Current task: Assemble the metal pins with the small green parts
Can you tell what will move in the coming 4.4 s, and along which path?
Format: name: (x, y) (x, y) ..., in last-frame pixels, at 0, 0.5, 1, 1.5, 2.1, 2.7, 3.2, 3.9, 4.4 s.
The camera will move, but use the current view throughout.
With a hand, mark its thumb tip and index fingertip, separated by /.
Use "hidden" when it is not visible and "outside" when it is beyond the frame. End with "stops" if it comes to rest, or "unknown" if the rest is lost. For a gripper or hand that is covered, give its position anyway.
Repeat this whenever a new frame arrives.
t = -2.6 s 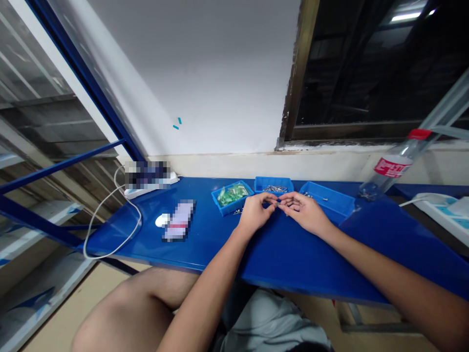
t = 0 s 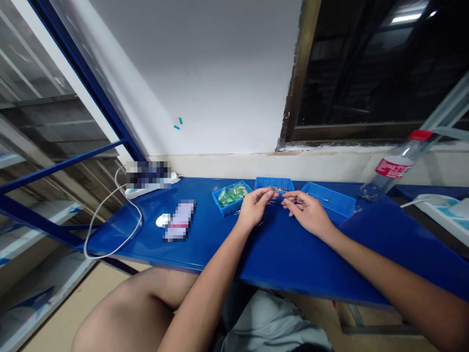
small metal pin: (279, 197) (280, 202) (305, 194) (309, 196) (309, 196) (309, 196) hidden hidden hidden
left hand: (275, 193)/(276, 192) (279, 206)/(282, 201) (277, 204)/(280, 202) (272, 197)/(277, 203) (271, 197)/(275, 202) (274, 199)/(276, 204) (279, 204)/(283, 201) (280, 204)/(284, 206) (284, 204)/(285, 208)
right hand: (285, 201)/(283, 198) (284, 204)/(281, 201) (305, 194)/(302, 193) (272, 223)/(261, 213) (272, 225)/(259, 222) (280, 213)/(269, 207) (286, 200)/(282, 197) (284, 203)/(282, 193) (284, 204)/(283, 203)

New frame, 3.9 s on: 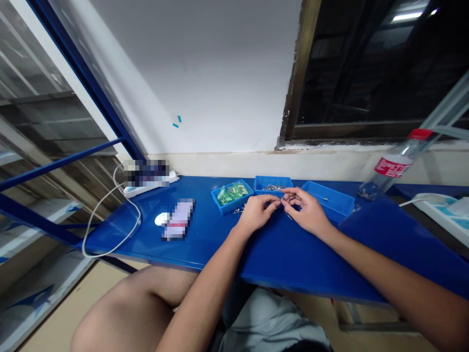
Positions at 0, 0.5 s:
right hand: (283, 202)/(281, 192) (283, 203)/(282, 202)

